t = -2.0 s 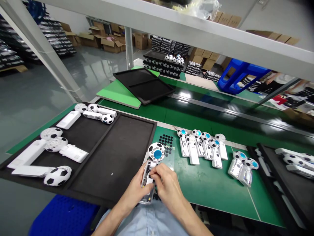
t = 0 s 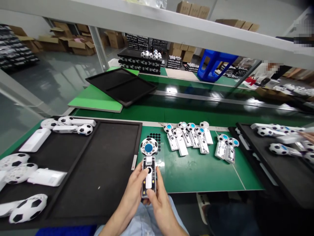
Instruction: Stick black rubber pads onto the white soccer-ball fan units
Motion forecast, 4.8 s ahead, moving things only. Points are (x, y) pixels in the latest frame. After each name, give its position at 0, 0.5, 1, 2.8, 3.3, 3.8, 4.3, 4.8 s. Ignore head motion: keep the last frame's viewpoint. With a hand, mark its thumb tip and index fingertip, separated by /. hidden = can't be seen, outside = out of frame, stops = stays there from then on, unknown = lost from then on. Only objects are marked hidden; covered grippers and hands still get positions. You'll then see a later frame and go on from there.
white soccer-ball fan: (149, 167) (150, 166) (152, 166) (212, 153) stops
white soccer-ball fan: (15, 208) (15, 208) (15, 208) hidden (111, 190) (124, 190) (132, 185) (134, 185)
right hand: (149, 188)/(157, 169) (152, 181)/(154, 166) (152, 168)/(150, 159) (178, 163)/(174, 165) (154, 172)/(151, 170) (153, 169)/(152, 170) (138, 186)/(133, 189) (138, 187)/(133, 194)

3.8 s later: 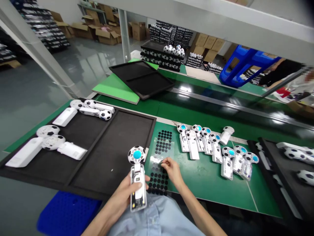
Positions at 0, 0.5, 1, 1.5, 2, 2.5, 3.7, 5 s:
white soccer-ball fan: (137, 178) (145, 175) (148, 175) (147, 173) (146, 169) (147, 164) (211, 166) (211, 166)
white soccer-ball fan: (207, 141) (207, 141) (207, 141) (207, 141) (207, 141) (207, 141) (207, 141) (210, 129)
left hand: (143, 182)/(145, 176) (150, 185)/(146, 161) (148, 189)/(148, 162) (149, 186)/(147, 161) (146, 173)/(145, 158) (155, 165)/(152, 160) (72, 148)/(74, 144) unknown
right hand: (162, 164)/(162, 165) (151, 177)/(147, 179) (151, 179)/(146, 184) (151, 177)/(146, 182) (156, 179)/(143, 172) (150, 189)/(154, 169) (165, 163)/(163, 165) (220, 116)/(219, 117)

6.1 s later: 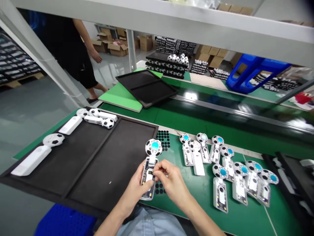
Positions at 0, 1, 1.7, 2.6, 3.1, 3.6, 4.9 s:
white soccer-ball fan: (150, 168) (149, 175) (148, 173) (200, 182) (222, 185) stops
white soccer-ball fan: (38, 155) (38, 155) (38, 155) (38, 155) (68, 158) (97, 161) (144, 181)
left hand: (155, 179)/(151, 159) (151, 187)/(149, 163) (147, 178)/(147, 163) (132, 167)/(130, 156) unknown
right hand: (156, 171)/(155, 177) (150, 179)/(147, 186) (157, 186)/(144, 178) unknown

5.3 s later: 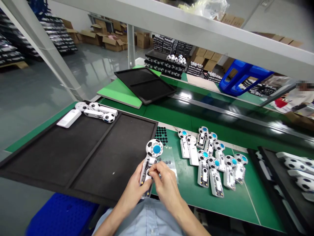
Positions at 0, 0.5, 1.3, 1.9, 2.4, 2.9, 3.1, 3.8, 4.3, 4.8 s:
white soccer-ball fan: (150, 167) (149, 165) (189, 168) (187, 168) (275, 179) (261, 174) (261, 174) hidden hidden hidden
white soccer-ball fan: (100, 116) (100, 116) (100, 116) (104, 113) (118, 132) (137, 158) (147, 165) (144, 166) (147, 166) (147, 167)
left hand: (151, 176)/(149, 158) (148, 169)/(147, 158) (161, 153)/(157, 143) (104, 112)/(108, 113) unknown
right hand: (153, 171)/(149, 175) (158, 176)/(147, 168) (190, 181)/(190, 173) (194, 183)/(193, 179) (275, 194)/(269, 191) unknown

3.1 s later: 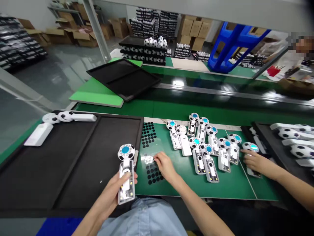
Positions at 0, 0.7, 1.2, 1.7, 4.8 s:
white soccer-ball fan: (43, 130) (43, 130) (43, 130) (43, 130) (86, 173)
left hand: (131, 173)/(132, 173) (126, 183)/(124, 165) (127, 186)/(127, 163) (127, 189)/(128, 164) (86, 170)/(94, 167)
right hand: (158, 159)/(156, 160) (141, 164)/(140, 166) (129, 179)/(123, 185) (128, 180)/(122, 187) (163, 158)/(161, 159)

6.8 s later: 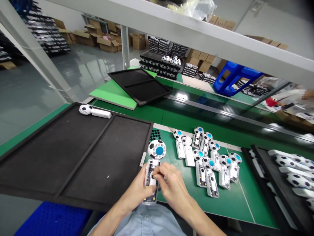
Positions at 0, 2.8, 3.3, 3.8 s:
white soccer-ball fan: (95, 112) hidden hidden outside
large black tray: (83, 156) (83, 156) (123, 106) (140, 84)

